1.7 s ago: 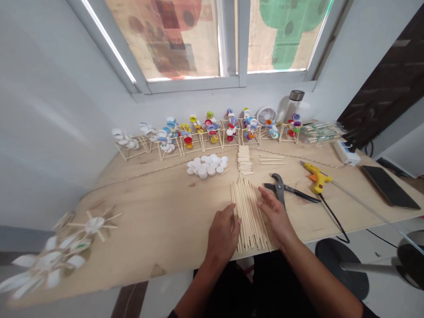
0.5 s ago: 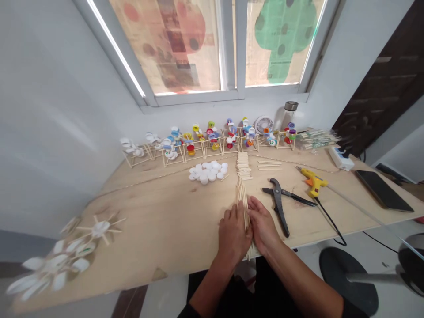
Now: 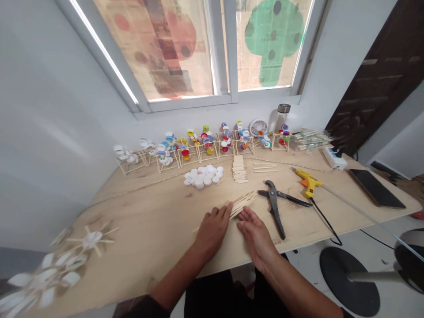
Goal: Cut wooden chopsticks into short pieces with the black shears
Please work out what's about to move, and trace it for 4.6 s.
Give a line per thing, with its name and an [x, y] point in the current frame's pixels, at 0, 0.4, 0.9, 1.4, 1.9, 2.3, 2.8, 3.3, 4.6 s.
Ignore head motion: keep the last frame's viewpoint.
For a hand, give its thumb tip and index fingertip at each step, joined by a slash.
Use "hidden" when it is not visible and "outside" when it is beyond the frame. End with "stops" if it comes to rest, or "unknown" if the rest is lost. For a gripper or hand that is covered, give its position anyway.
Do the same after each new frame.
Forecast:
bundle of wooden chopsticks: [231, 210] [226, 205] [226, 210] [225, 206] [223, 203] [220, 204] stops
left hand: [220, 224]/[232, 206] [218, 211]/[228, 198] [216, 227]/[230, 202] [224, 211]/[234, 199] [221, 213]/[229, 197] [194, 198]/[192, 188] [194, 194]/[195, 186] [202, 192]/[202, 184] [203, 193]/[205, 187]
right hand: [241, 223]/[243, 207] [252, 218]/[256, 203] [249, 219]/[249, 205] [258, 212]/[259, 200] [252, 200]/[253, 190] [249, 195]/[250, 186] [245, 193]/[244, 183] [241, 190]/[238, 182] [242, 193]/[237, 187]

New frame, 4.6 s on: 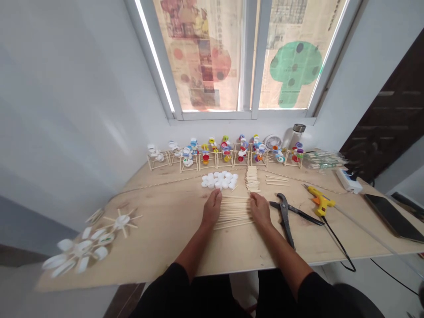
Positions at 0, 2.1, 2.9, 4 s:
right hand: [254, 201]/[249, 195] [255, 195]/[253, 190] [254, 194]/[251, 190] [240, 208]/[239, 196]

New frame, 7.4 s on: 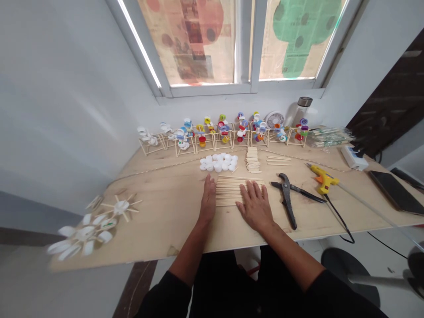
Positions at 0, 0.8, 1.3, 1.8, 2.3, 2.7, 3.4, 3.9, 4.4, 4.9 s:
bundle of wooden chopsticks: hidden [239, 191] [239, 191] [239, 191] [238, 192] [239, 192] [239, 192] [240, 189] [239, 184] [240, 181]

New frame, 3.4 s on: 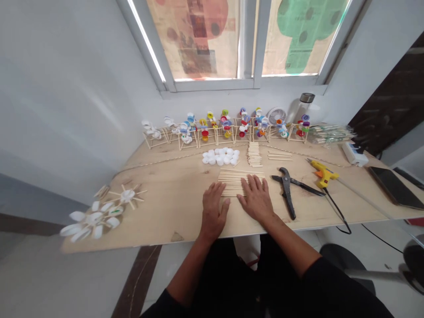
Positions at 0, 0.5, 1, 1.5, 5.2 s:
bundle of wooden chopsticks: [240, 183] [242, 181] [240, 177] stops
left hand: [227, 199]/[225, 184] [237, 191]/[241, 179] [236, 185]/[240, 174] [238, 182]/[241, 171] [215, 173]/[213, 166]
right hand: [240, 195]/[243, 179] [239, 194]/[241, 178] [240, 187]/[240, 174] [244, 191]/[243, 180] [266, 165]/[268, 158]

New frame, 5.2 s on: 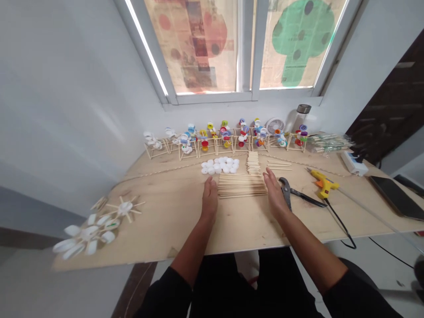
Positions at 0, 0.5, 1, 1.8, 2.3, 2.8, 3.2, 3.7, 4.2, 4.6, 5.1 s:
black shears: [287, 192] [287, 192] [287, 192] [287, 192] [287, 192] [287, 192] [287, 192] [287, 192] [287, 194] [282, 205] [243, 265]
left hand: [214, 184]/[212, 177] [218, 190]/[215, 182] [219, 192]/[215, 183] [218, 194]/[214, 185] [217, 196]/[213, 187] [216, 198]/[212, 187] [217, 198]/[213, 187] [217, 199]/[213, 188] [215, 198]/[212, 188] [224, 213]/[226, 202] [243, 276]/[251, 254]
right hand: [265, 176]/[267, 168] [269, 194]/[267, 187] [265, 201]/[264, 185] [265, 199]/[266, 182] [265, 204]/[265, 185] [265, 206]/[266, 186] [266, 206]/[269, 186] [297, 201]/[298, 186] [299, 196]/[298, 194] [295, 211]/[293, 207] [250, 275]/[248, 274]

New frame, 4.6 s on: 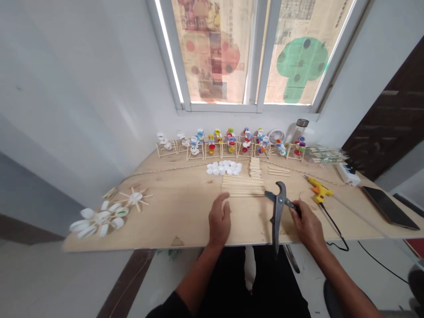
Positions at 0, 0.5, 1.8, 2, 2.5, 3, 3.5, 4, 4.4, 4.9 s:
black shears: [280, 204] [243, 249] [253, 251] [262, 243] [272, 222] [269, 221] [268, 218] [271, 215] [271, 213] [282, 208]
left hand: [228, 205]/[230, 196] [245, 253]/[251, 238] [243, 269]/[240, 243] [215, 283]/[218, 265] [244, 263]/[252, 257] [236, 199]/[239, 201] [236, 197]/[238, 198] [237, 196]/[238, 200] [236, 195]/[237, 199] [238, 190]/[240, 191]
right hand: [292, 209]/[290, 206] [250, 257]/[248, 257] [252, 303]/[243, 275] [262, 294]/[252, 271] [274, 259]/[264, 238] [274, 249]/[264, 237] [275, 244]/[262, 233] [280, 238]/[264, 230] [280, 238]/[263, 226] [290, 229]/[273, 220]

